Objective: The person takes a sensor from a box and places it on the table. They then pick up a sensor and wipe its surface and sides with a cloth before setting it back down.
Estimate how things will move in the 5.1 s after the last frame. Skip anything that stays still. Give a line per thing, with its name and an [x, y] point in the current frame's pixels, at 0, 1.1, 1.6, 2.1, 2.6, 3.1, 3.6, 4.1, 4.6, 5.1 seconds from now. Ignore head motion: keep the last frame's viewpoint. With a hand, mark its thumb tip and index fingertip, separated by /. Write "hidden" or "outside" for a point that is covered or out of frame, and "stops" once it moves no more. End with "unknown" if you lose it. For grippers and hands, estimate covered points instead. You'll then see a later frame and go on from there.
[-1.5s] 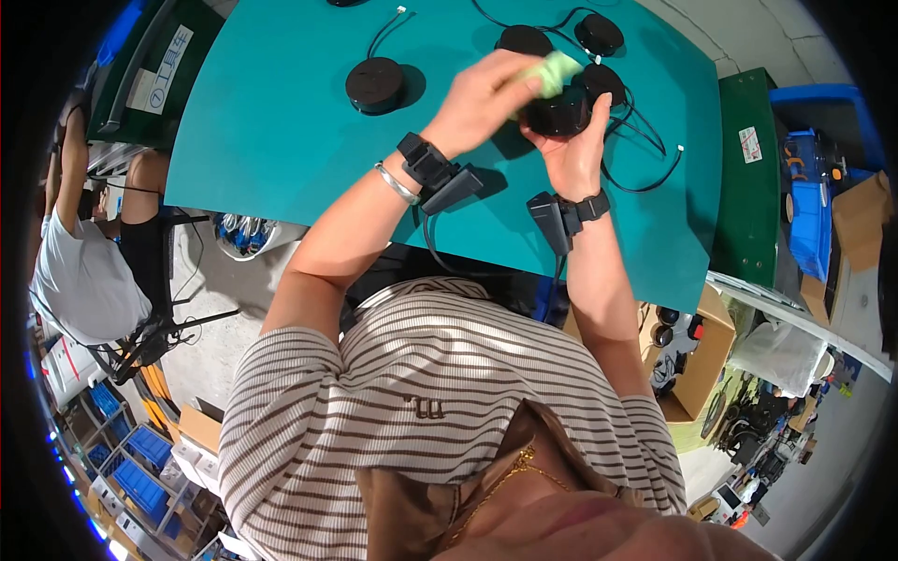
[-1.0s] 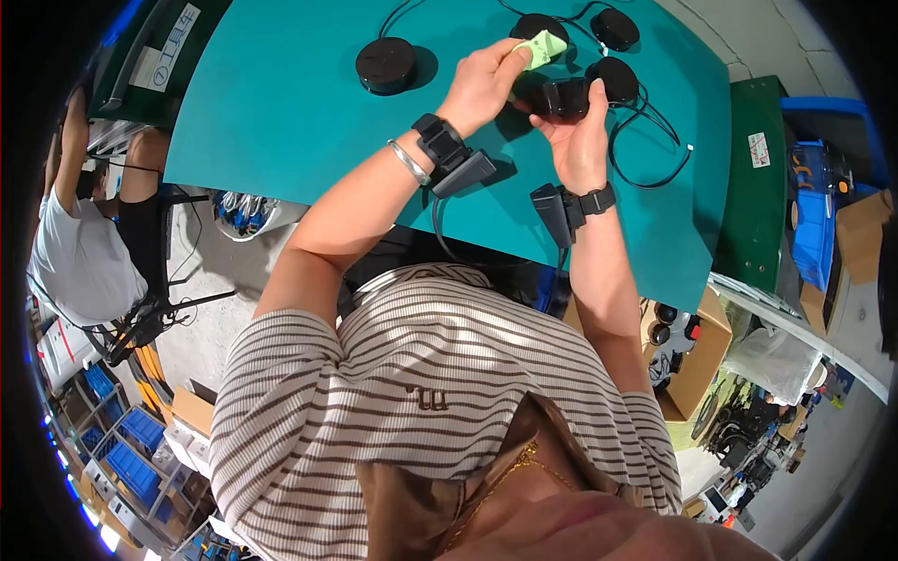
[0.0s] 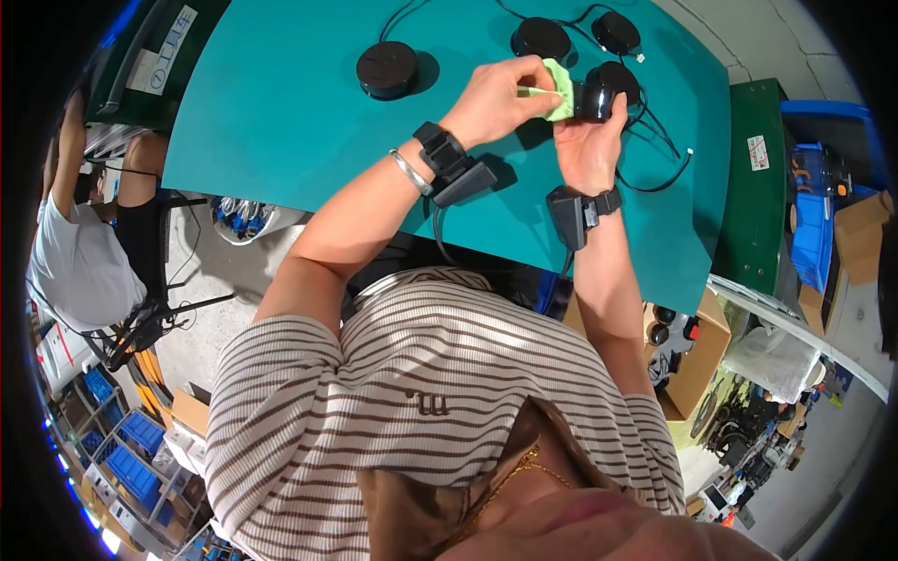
black round sensor with cable: [592, 100] [591, 97] [593, 97] [593, 95] [590, 97] [574, 96] [578, 98] [570, 103] [566, 100] [594, 94]
light green cloth: [556, 90] [548, 105] [548, 119] [540, 115] [543, 109] [547, 93] [552, 92] [543, 98] [540, 113] [557, 81]
left hand: [559, 102]/[547, 93] [562, 102]/[551, 93] [560, 103]/[555, 94] [547, 95]/[544, 91] [552, 89]/[549, 83] [554, 84]/[548, 71] [566, 94]/[561, 73] [562, 94]/[565, 76] [559, 85]/[562, 66] [552, 86]/[553, 63]
right hand: [631, 98]/[585, 87] [637, 98]/[585, 81] [636, 100]/[590, 79] [635, 96]/[587, 79] [628, 97]/[583, 76] [604, 91]/[579, 84] [600, 91]/[583, 84] [598, 93]/[574, 86] [592, 90]/[575, 81] [583, 89]/[599, 79]

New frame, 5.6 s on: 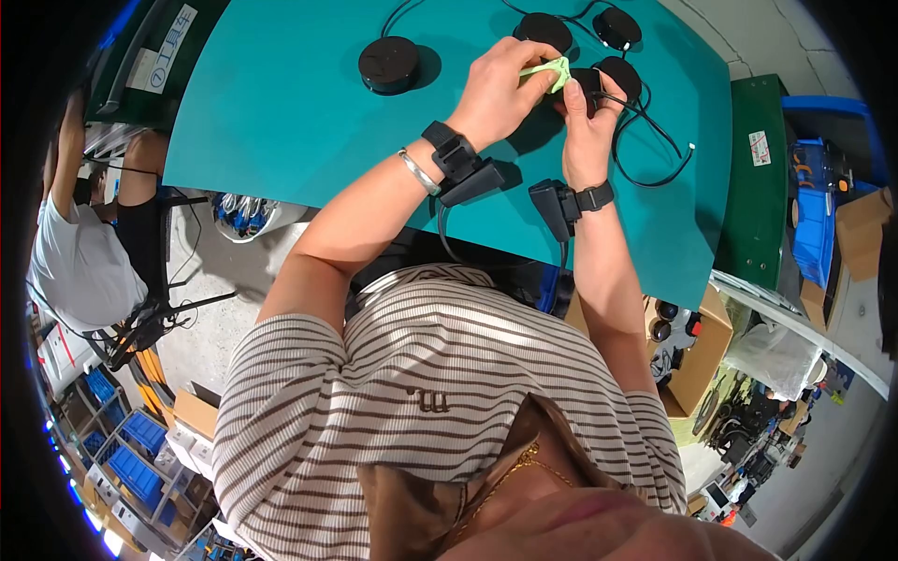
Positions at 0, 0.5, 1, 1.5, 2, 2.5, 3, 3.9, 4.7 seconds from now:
black round sensor with cable: [586, 88] [590, 90] [592, 85] [594, 103] [575, 107] [574, 108] [572, 107] [567, 115] [563, 111]
light green cloth: [554, 72] [559, 78] [548, 89] [554, 93] [561, 72] [554, 82] [549, 79] [568, 88] [561, 77]
left hand: [554, 78]/[555, 58] [561, 79]/[555, 65] [551, 73]/[550, 61] [556, 86]/[562, 73] [557, 72]/[564, 58] [556, 90]/[549, 70] [548, 86]/[543, 70] [569, 94]/[568, 77] [559, 83]/[555, 65]
right hand: [570, 85]/[594, 74] [572, 90]/[596, 77] [639, 89]/[599, 54] [634, 89]/[592, 61] [620, 85]/[573, 65] [618, 87]/[575, 71] [615, 87]/[572, 71] [606, 88]/[564, 73] [601, 86]/[563, 71]

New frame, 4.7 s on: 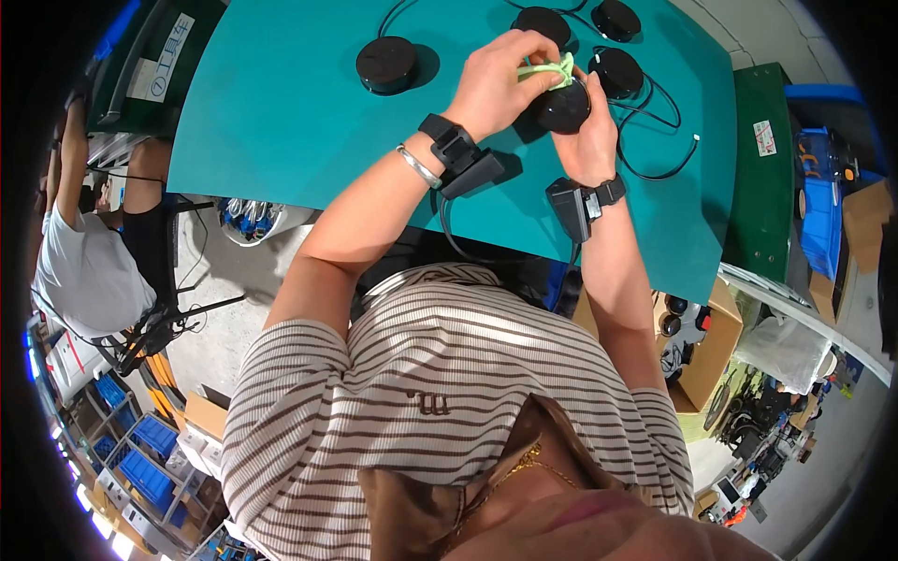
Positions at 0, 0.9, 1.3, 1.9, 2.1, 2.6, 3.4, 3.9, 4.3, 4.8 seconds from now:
black round sensor with cable: [563, 105] [573, 103] [579, 105] [567, 100] [572, 100] [562, 112] [569, 115] [567, 116] [577, 114] [582, 109]
light green cloth: [558, 70] [559, 88] [574, 101] [545, 67] [543, 84] [558, 83] stops
left hand: [556, 76]/[551, 58] [556, 95]/[547, 84] [571, 102]/[566, 88] [550, 65]/[540, 52] [550, 80]/[541, 66] [558, 85]/[553, 70] [563, 89]/[560, 75] [567, 92]/[565, 79] [565, 95]/[559, 74] [562, 89]/[549, 72]
right hand: [600, 78]/[561, 64] [605, 80]/[568, 64] [605, 81]/[568, 66] [606, 79]/[569, 64] [609, 80]/[573, 64] [608, 78]/[562, 66] [625, 92]/[565, 65] [623, 92]/[566, 67] [633, 91]/[571, 65] [643, 88]/[576, 63]

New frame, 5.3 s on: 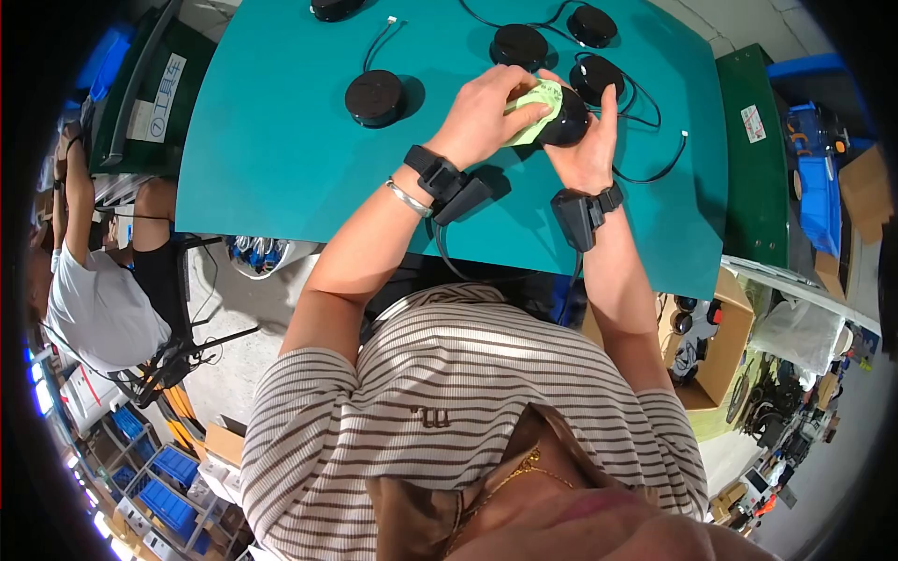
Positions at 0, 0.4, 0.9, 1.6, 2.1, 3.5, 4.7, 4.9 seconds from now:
black round sensor with cable: [565, 118] [555, 134] [560, 124] [553, 115] [528, 106] [545, 116] [566, 122] [571, 107]
light green cloth: [536, 109] [539, 119] [537, 108] [534, 104] [512, 88] [528, 103] [561, 109] [558, 97]
left hand: [545, 110]/[533, 85] [555, 120]/[555, 89] [545, 104]/[535, 88] [553, 124]/[543, 70] [524, 84]/[525, 70] [545, 116]/[537, 66] [584, 130]/[559, 72] [582, 104]/[554, 66]
right hand: [616, 87]/[545, 74] [600, 86]/[534, 77] [608, 87]/[551, 71] [593, 93]/[556, 67] [551, 103]/[535, 80] [572, 99]/[522, 89] [588, 92]/[535, 90] [586, 92]/[557, 64]

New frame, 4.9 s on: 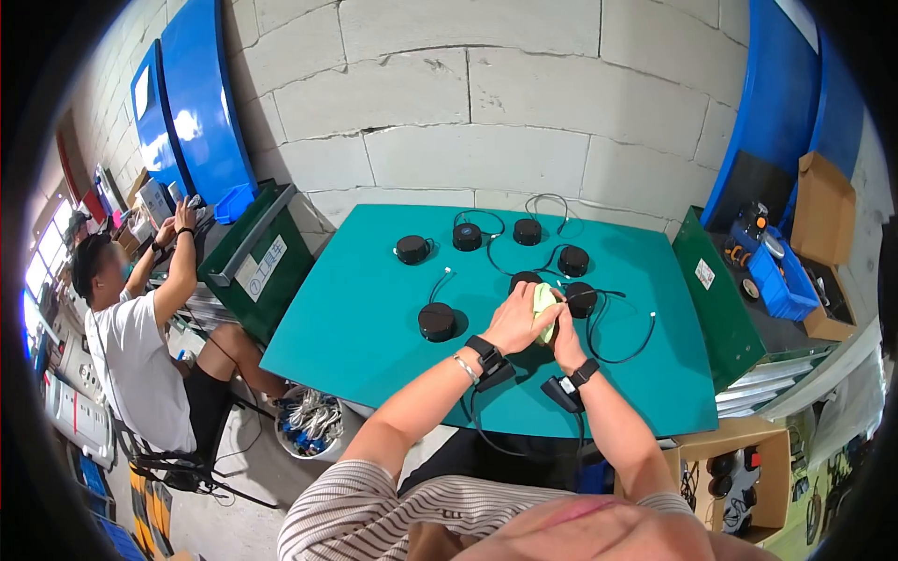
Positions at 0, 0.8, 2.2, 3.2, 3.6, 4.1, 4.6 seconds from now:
black round sensor with cable: [556, 316] [544, 321] [533, 326] stops
light green cloth: [544, 309] [533, 313] [524, 317] stops
left hand: [557, 307]/[541, 291] [548, 325]/[534, 293] [532, 314]/[522, 302] [528, 305]/[521, 303] [535, 316]/[521, 304] [537, 319]/[525, 299] [532, 312]/[518, 303]
right hand: [564, 304]/[546, 292] [553, 309]/[529, 303] [542, 312]/[529, 299] [531, 320]/[534, 292] [545, 310]/[528, 300] [546, 308]/[523, 304] [540, 311]/[530, 295]

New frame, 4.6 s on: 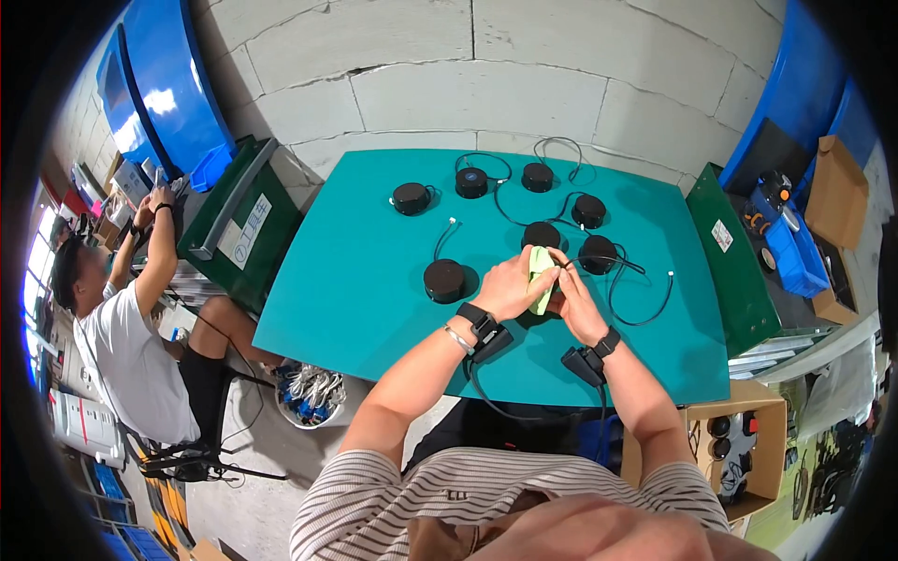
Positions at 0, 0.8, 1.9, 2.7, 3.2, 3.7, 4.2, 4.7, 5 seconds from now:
left hand: [554, 272]/[536, 259] [564, 289]/[544, 249] [564, 289]/[542, 254] [544, 261]/[537, 258] [563, 287]/[548, 253] [549, 263]/[541, 257] [555, 269]/[541, 255] [556, 273]/[545, 248] [538, 247]/[547, 266]
right hand: [563, 271]/[549, 251] [575, 266]/[541, 278] [574, 262]/[540, 277] [548, 285]/[549, 252] [576, 261]/[539, 279] [552, 278]/[551, 251] [556, 279]/[552, 255] [554, 281]/[552, 250] [544, 291]/[558, 244]

